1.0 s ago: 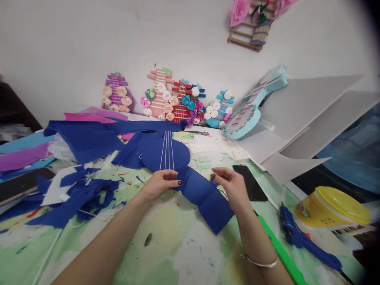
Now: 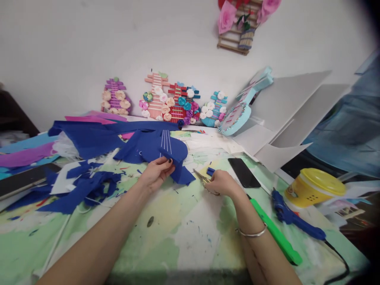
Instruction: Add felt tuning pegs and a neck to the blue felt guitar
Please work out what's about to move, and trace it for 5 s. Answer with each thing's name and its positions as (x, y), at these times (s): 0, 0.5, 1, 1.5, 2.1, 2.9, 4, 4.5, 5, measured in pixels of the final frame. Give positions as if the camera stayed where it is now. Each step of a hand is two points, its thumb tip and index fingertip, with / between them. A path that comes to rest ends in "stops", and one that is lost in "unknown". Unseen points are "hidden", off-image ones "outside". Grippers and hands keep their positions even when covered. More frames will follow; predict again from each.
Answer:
gold-handled scissors: (206, 180) (203, 175) (199, 180) (196, 178) (194, 179) (193, 180) (194, 180) (195, 178) (195, 177)
left hand: (173, 162)/(170, 159) (172, 157)/(167, 154) (174, 158)/(170, 155) (178, 161)/(174, 158) (179, 163)/(176, 157) (180, 166)/(177, 161) (182, 168)/(179, 165) (184, 164)/(184, 161) (185, 166)/(187, 162)
right hand: (211, 187)/(213, 187) (198, 176)/(202, 183) (191, 182)/(200, 189) (188, 181)/(194, 187) (185, 186)/(192, 188) (182, 185)/(190, 189) (181, 183)/(194, 189) (184, 179)/(197, 183) (183, 179)/(195, 182)

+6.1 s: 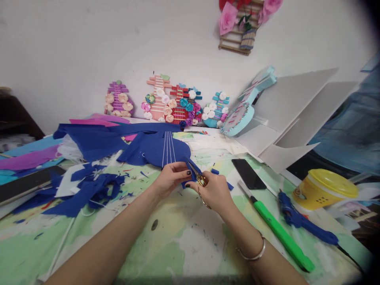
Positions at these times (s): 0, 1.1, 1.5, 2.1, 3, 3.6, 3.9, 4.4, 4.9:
wide blue felt strip: (189, 176) (187, 173) (187, 174) (188, 176) (181, 180) stops
small folded blue felt piece: hidden hidden hidden hidden (180, 162) (190, 162) stops
left hand: (193, 173)/(194, 168) (186, 163)/(182, 154) (187, 163)/(185, 157) (190, 167)/(188, 159) (182, 160)/(180, 159) (188, 164)/(184, 163) stops
right hand: (188, 181)/(201, 187) (190, 181)/(198, 177) (189, 179)/(197, 178) (189, 176)/(198, 178) (189, 179)/(194, 191) (186, 180)/(191, 190) (188, 177)/(193, 190) stops

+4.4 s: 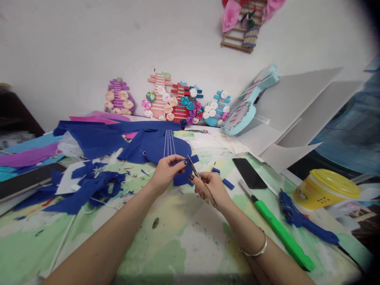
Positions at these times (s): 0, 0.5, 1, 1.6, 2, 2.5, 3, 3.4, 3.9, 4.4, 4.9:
gold-handled scissors: (198, 177) (198, 176) (198, 176) (210, 168) (206, 175) (203, 173) (202, 174) (201, 175) (202, 175) (205, 172) (208, 170)
small folded blue felt piece: (191, 160) (191, 160) (191, 160) (186, 160) (188, 163) (187, 162) (187, 161) (187, 162) (187, 163) (186, 162) (179, 160)
right hand: (189, 176)/(197, 189) (188, 177)/(197, 188) (188, 179)/(197, 189) (201, 171)/(206, 175) (209, 181)/(205, 178) (195, 178)/(204, 180) (191, 180)/(203, 181) (190, 181)/(203, 183) (190, 181)/(207, 185) (195, 174)/(204, 181) (199, 171)/(206, 177)

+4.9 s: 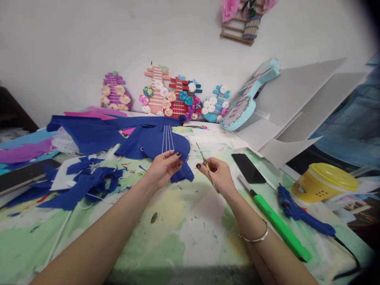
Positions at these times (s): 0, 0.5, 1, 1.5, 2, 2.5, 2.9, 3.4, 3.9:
gold-handled scissors: (207, 165) (199, 168) (200, 169) (202, 168) (202, 168) (205, 166) (203, 167) (203, 167) (205, 165)
small folded blue felt piece: (178, 155) (185, 154) stops
left hand: (182, 155)/(179, 153) (184, 159)/(181, 153) (184, 160)/(182, 154) (185, 161)/(182, 155) (186, 162)/(183, 157) (184, 161)/(185, 153) stops
right hand: (197, 166)/(204, 171) (189, 174)/(198, 176) (189, 172)/(200, 177) (190, 172)/(201, 176) (190, 171)/(203, 177) (193, 167)/(204, 175) (191, 170)/(202, 173) (192, 168)/(202, 172) (194, 166)/(206, 174)

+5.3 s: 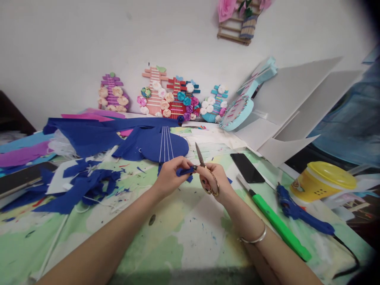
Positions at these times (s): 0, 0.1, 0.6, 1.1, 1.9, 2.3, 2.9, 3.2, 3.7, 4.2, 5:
gold-handled scissors: (204, 168) (205, 167) (202, 167) (202, 169) (204, 165) (200, 170) (201, 170) (205, 166) (205, 173) (206, 184) (206, 184)
small folded blue felt piece: (189, 169) (191, 169) (185, 161) (185, 162) (183, 160) (183, 160) (183, 160) (184, 161) (181, 161) (188, 167) (188, 169)
left hand: (192, 174)/(189, 172) (194, 176)/(191, 172) (188, 163)/(184, 158) (188, 164)/(185, 158) (187, 161)/(182, 157) (185, 163)/(179, 163) (185, 163)/(178, 164) (188, 164)/(184, 153) (186, 158)/(178, 158) (189, 160)/(186, 160) (182, 159)/(184, 161)
right hand: (194, 167)/(202, 176) (195, 168)/(199, 173) (192, 172)/(197, 173) (192, 174)/(200, 174) (193, 168)/(203, 173) (190, 173)/(198, 175) (190, 175)/(203, 179) (196, 168)/(206, 175) (206, 177)/(205, 175) (193, 167)/(192, 170) (190, 175)/(192, 177)

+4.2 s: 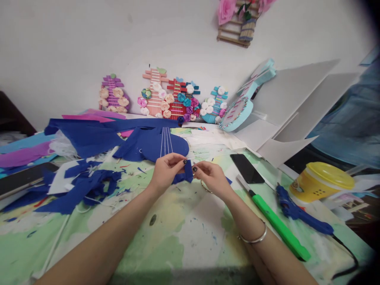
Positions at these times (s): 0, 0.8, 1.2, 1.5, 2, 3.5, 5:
left hand: (189, 161)/(187, 161) (183, 160)/(184, 162) (189, 173)/(196, 160) (192, 171)/(195, 167) (194, 169)/(189, 162) (193, 165)/(190, 160) (193, 169)/(191, 163)
right hand: (193, 168)/(192, 170) (190, 176)/(192, 178) (196, 170)/(199, 178) (198, 166)/(200, 176) (197, 166)/(200, 164) (202, 164)/(199, 164) (198, 166)/(199, 164)

